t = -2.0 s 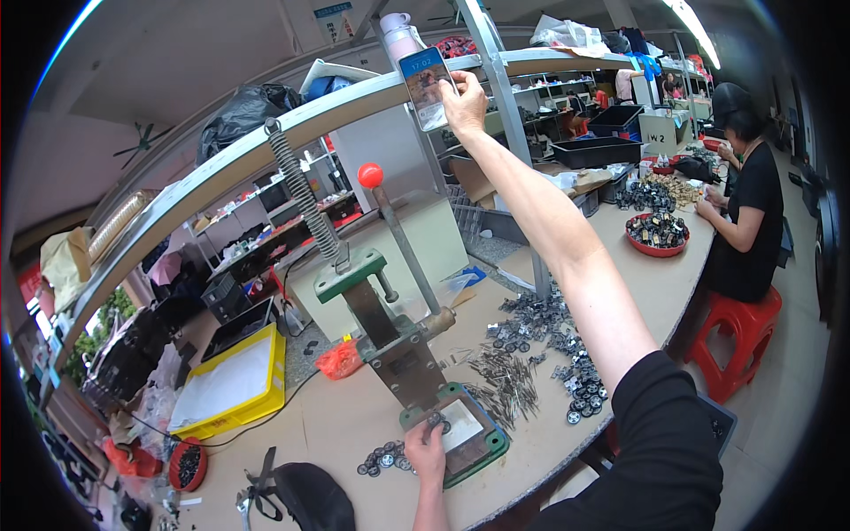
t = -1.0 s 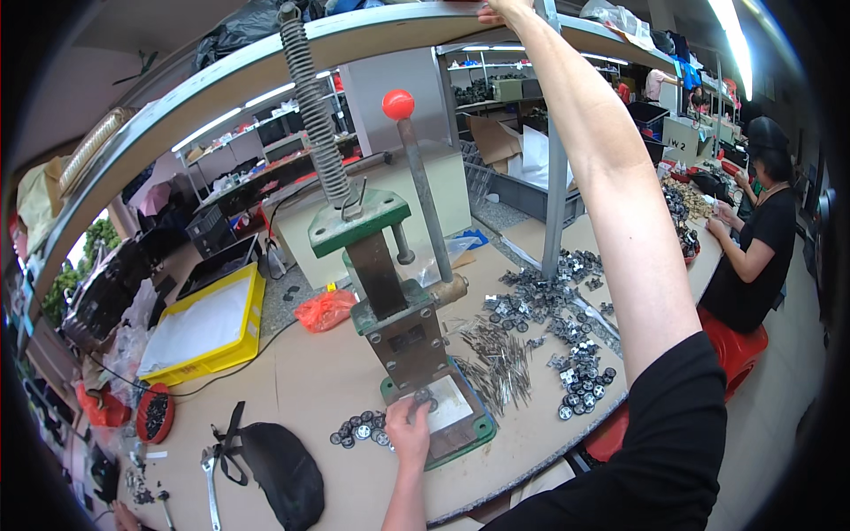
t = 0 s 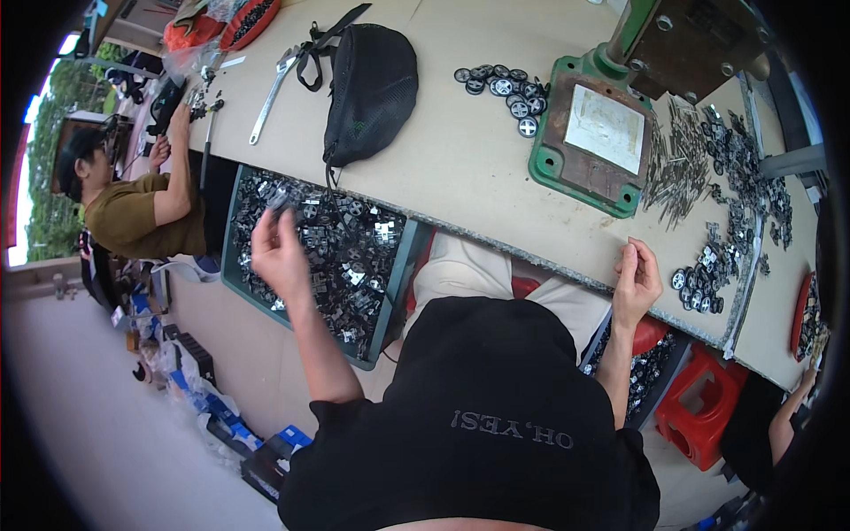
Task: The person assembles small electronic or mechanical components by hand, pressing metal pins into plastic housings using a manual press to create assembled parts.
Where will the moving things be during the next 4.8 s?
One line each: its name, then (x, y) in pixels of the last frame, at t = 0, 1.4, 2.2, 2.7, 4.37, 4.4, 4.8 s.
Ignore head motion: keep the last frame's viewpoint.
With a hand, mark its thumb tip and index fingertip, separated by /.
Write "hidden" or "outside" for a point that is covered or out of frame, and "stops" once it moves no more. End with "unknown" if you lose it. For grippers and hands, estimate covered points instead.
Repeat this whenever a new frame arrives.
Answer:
small black wheel with silver hub: hidden (556, 215) (585, 229) (584, 232) (592, 236) stops
left hand: (286, 214)/(277, 207) (558, 209)/(569, 205) (583, 227)/(595, 217) (584, 230)/(598, 221) stops
right hand: (629, 247)/(628, 241) (675, 182)/(682, 191) (632, 228)/(626, 218) (609, 229)/(608, 222) (649, 253)/(649, 236) (646, 253)/(647, 236) (639, 254)/(639, 238)

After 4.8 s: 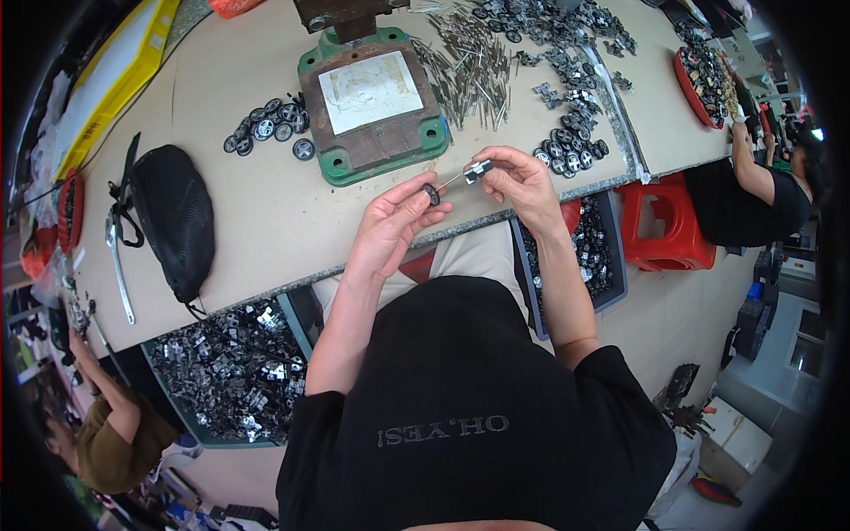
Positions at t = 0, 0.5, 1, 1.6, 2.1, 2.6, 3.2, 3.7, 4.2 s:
thin metal axle pin: (450, 182) (456, 193) (455, 197) (457, 197) (457, 195) (451, 194) (445, 196) (453, 200) (454, 186)
small silver-grey chassis housing: (478, 170) (485, 182) (481, 185) (481, 178) (476, 176) (466, 173) (443, 194) (450, 201) (444, 191)
small black wheel with silver hub: hidden hidden hidden hidden hidden hidden (548, 159) (540, 149) (475, 173)
left hand: (422, 194)/(433, 175) (425, 200)/(441, 188) (423, 202)/(439, 188) (426, 208)/(438, 189) (436, 209)/(439, 187) (432, 206)/(430, 183) (425, 204)/(438, 186) (428, 206)/(444, 195) (428, 201)/(438, 187)
right hand: (484, 172)/(474, 158) (491, 182)/(480, 166) (490, 198)/(472, 159) (493, 195)/(479, 146) (489, 189)/(481, 143) (475, 189)/(473, 162) (461, 200)/(453, 186) (536, 160)/(535, 144) (484, 179)/(478, 167)

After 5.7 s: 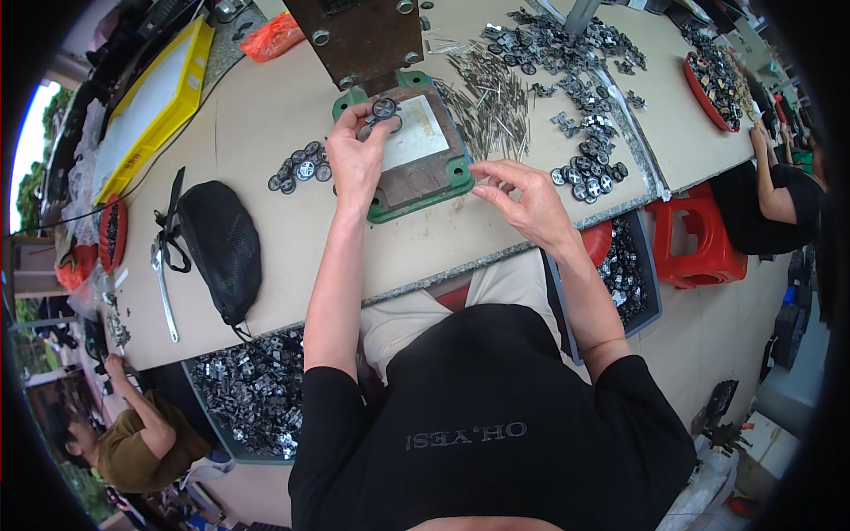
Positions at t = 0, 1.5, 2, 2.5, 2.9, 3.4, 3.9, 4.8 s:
small black wheel with silver hub: (381, 126) (398, 127) (205, 347) hidden hidden hidden hidden hidden
small silver-grey chassis housing: (381, 118) (393, 121) (209, 343) hidden hidden hidden hidden hidden
small black wheel with silver hub: (384, 108) (395, 114) (211, 338) hidden hidden hidden hidden hidden
small black wheel with silver hub: (275, 183) (275, 183) (275, 183) (275, 183) (271, 183) (412, 218) (446, 214) (450, 218)
thin metal axle pin: hidden hidden hidden hidden hidden hidden (522, 142) (453, 208)
left hand: (394, 122)/(383, 111) (395, 127)/(384, 114) (218, 340)/(198, 330) (263, 244)/(251, 230) (271, 184)/(264, 178) (400, 214)/(409, 200) (441, 214)/(444, 194) (445, 218)/(450, 199)
right hand: (483, 188)/(479, 165) (753, 255)/(735, 118) unknown

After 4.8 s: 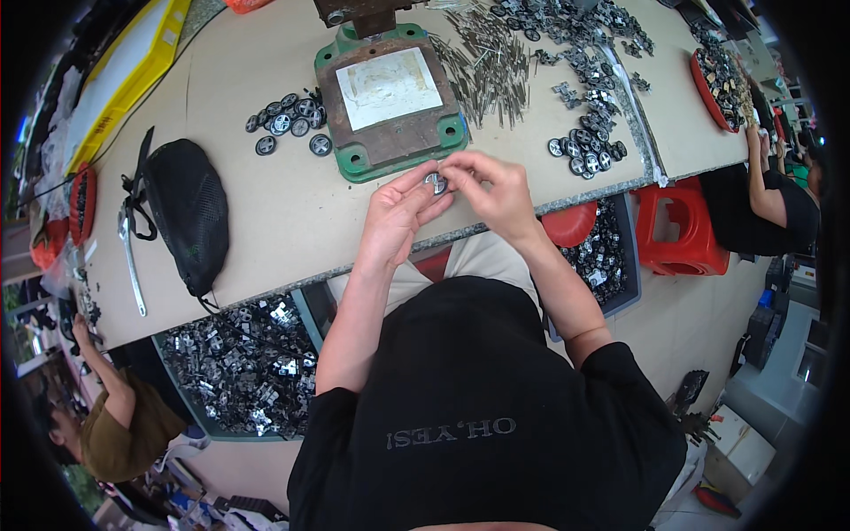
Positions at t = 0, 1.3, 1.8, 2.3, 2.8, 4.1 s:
small black wheel with silver hub: (434, 183) (444, 181) (443, 184) (441, 185) (440, 188) (449, 195)
thin metal axle pin: (440, 173) (462, 174) (467, 175) (464, 175) (462, 178) (463, 186)
small silver-grey chassis housing: hidden (506, 143) (494, 159) (492, 157) (487, 156) (468, 181)
left hand: (429, 183)/(435, 163) (437, 185)/(443, 160) (441, 190)/(442, 164) (440, 191)/(437, 167) (440, 196)/(438, 171) (451, 202)/(445, 179)
right hand: (451, 171)/(447, 162) (516, 151)/(503, 138) (501, 168)/(491, 150) (497, 165)/(490, 146) (494, 163)/(485, 151) (475, 189)/(465, 176)

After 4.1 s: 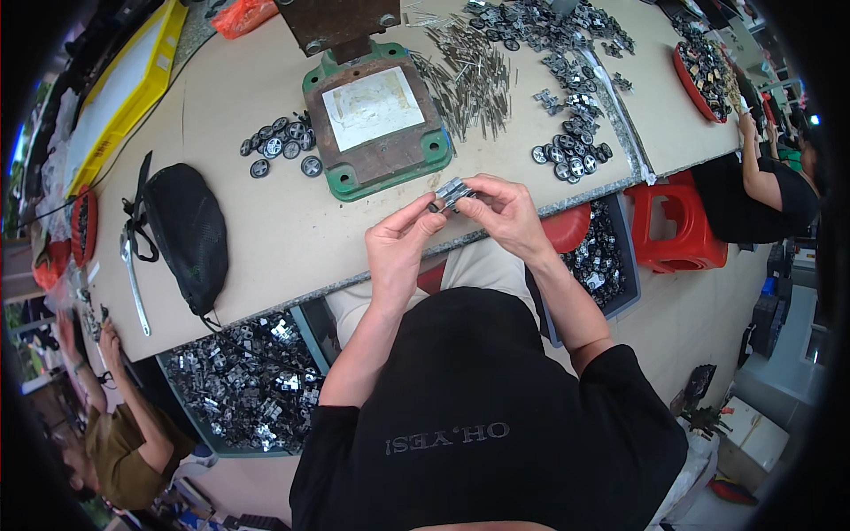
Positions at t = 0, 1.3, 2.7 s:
small black wheel with silver hub: (436, 208) (426, 212) (412, 163)
small silver-grey chassis housing: (453, 194) (439, 199) (416, 156)
small black wheel with silver hub: (541, 154) (458, 177) (419, 148)
left hand: (437, 215)/(431, 193) (422, 209)/(432, 193) (420, 181)/(414, 160)
right hand: (460, 201)/(450, 190) (467, 185)/(463, 173) (453, 174)/(447, 161)

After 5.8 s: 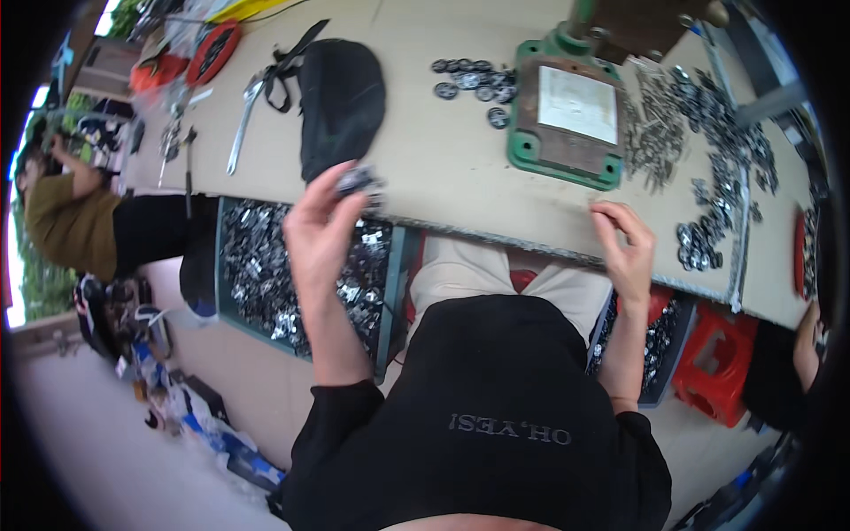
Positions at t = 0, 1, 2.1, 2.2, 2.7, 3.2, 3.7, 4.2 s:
small black wheel with silver hub: hidden (420, 94) (560, 190) (562, 192) (565, 198) stops
thin metal axle pin: hidden hidden (651, 169) (622, 171) (583, 189) (580, 197) stops
left hand: (364, 195)/(351, 162) (433, 101)/(425, 89) (547, 181)/(564, 167) (549, 184)/(567, 171) (555, 189)/(572, 179) stops
right hand: (599, 215)/(596, 208) (650, 213)/(650, 206) (654, 173)/(657, 162) (621, 182)/(616, 172) (593, 189)/(591, 183) (582, 203)/(586, 196) (587, 202)/(587, 195) (667, 176)/(673, 166)

